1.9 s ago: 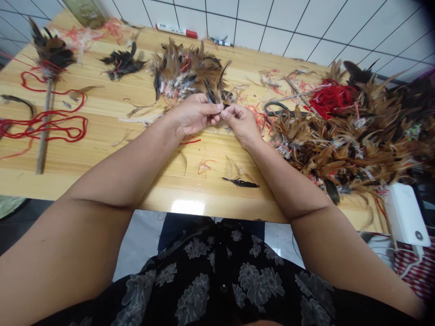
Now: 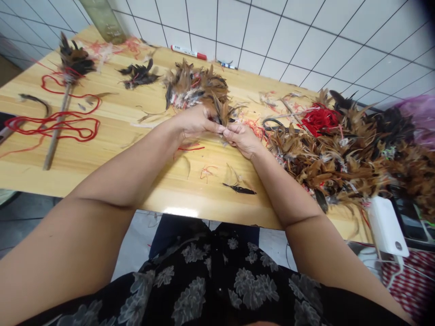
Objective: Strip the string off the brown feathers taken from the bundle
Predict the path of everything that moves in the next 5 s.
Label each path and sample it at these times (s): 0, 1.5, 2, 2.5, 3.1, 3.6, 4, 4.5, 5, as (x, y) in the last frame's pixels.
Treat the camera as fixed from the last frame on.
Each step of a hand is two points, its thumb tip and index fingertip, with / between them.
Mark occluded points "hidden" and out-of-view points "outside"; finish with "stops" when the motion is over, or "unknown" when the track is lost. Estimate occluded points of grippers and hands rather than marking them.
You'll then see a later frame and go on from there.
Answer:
small bunch of brown feathers with string: (224, 115) hidden (232, 113) (232, 112) (229, 113) stops
left hand: (226, 134)/(219, 122) (214, 118)/(207, 112) (230, 130)/(225, 122) (233, 126)/(223, 123) (227, 136)/(223, 128) (226, 129)/(223, 127) (229, 127)/(221, 121) (223, 130)/(218, 122) (222, 130)/(222, 122)

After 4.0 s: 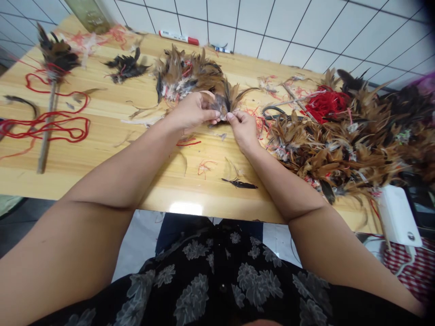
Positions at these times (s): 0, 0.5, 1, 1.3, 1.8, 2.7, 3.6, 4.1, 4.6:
left hand: (226, 118)/(217, 112) (220, 121)/(214, 113) (219, 122)/(218, 114) (224, 121)/(216, 117) (230, 119)/(216, 118) (231, 107)/(217, 113) (231, 119)/(221, 117) (194, 104)/(197, 96) unknown
right hand: (218, 106)/(226, 121) (213, 113)/(222, 126) (219, 121)/(222, 128) (218, 121)/(223, 128) (205, 117)/(224, 127) (208, 114)/(220, 123) (219, 119)/(226, 125) unknown

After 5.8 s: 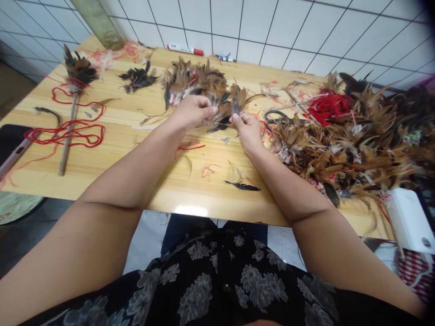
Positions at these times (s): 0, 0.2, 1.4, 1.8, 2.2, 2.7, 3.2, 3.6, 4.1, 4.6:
small bunch of brown feathers with string: (237, 101) (239, 102) (236, 104) (238, 102) (238, 101) (235, 104) (230, 108) (230, 107) (227, 109) (244, 96)
left hand: (216, 112)/(208, 114) (221, 114)/(211, 114) (228, 122)/(220, 120) (232, 116)/(222, 119) (229, 116)/(216, 114) (228, 119)/(217, 114) (233, 128)/(222, 122) (232, 127)/(224, 125) (240, 128)/(226, 125) (230, 112)/(226, 109)
right hand: (226, 107)/(230, 122) (225, 106)/(230, 122) (217, 112)/(231, 129) unknown

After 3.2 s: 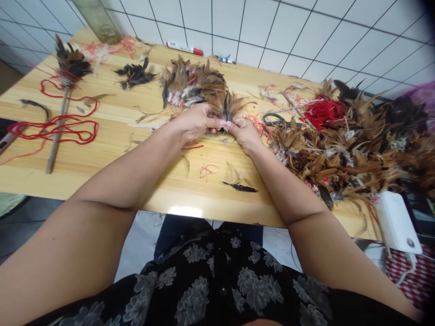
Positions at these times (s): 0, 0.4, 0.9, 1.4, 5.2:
small bunch of brown feathers with string: (230, 110) (229, 108) (226, 111) (244, 98) (238, 102)
left hand: (232, 129)/(221, 123) (232, 129)/(223, 126) (238, 129)/(225, 126) (229, 114)/(225, 110) (229, 113)/(226, 118)
right hand: (213, 119)/(228, 129) (216, 125)/(226, 133) (215, 130)/(226, 133) (228, 112)/(236, 120) (225, 100)/(236, 122)

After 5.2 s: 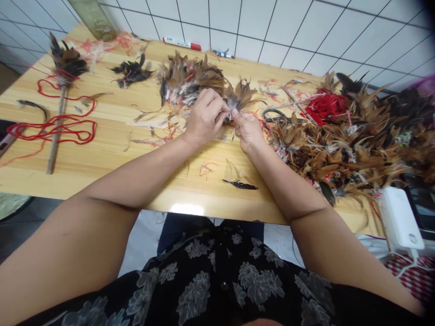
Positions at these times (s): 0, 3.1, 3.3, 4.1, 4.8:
small bunch of brown feathers with string: (237, 98) (256, 91) (256, 93) (245, 96) (251, 97)
left hand: (228, 110)/(226, 115) (220, 108)/(225, 109) (221, 110)/(224, 109) (232, 104)/(231, 102) (224, 86)/(220, 84)
right hand: (224, 96)/(236, 119) (247, 95)/(245, 115) (244, 99)/(242, 117) (230, 105)/(245, 123) (239, 109)/(248, 115)

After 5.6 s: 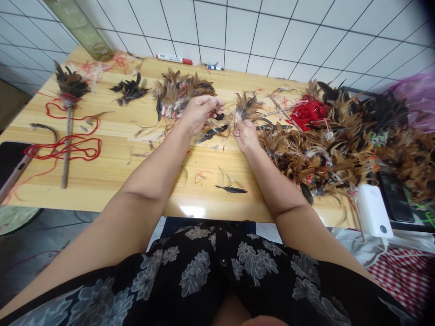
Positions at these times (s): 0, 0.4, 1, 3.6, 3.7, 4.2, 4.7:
small bunch of brown feathers with string: (245, 107) (243, 107) (236, 107) (221, 104) stops
left hand: (221, 97)/(218, 106) (232, 119)/(225, 109) (228, 122)/(226, 107) unknown
right hand: (231, 111)/(240, 123) (224, 111)/(233, 125) (221, 114)/(234, 130) (222, 119)/(224, 125) (222, 118)/(224, 125) stops

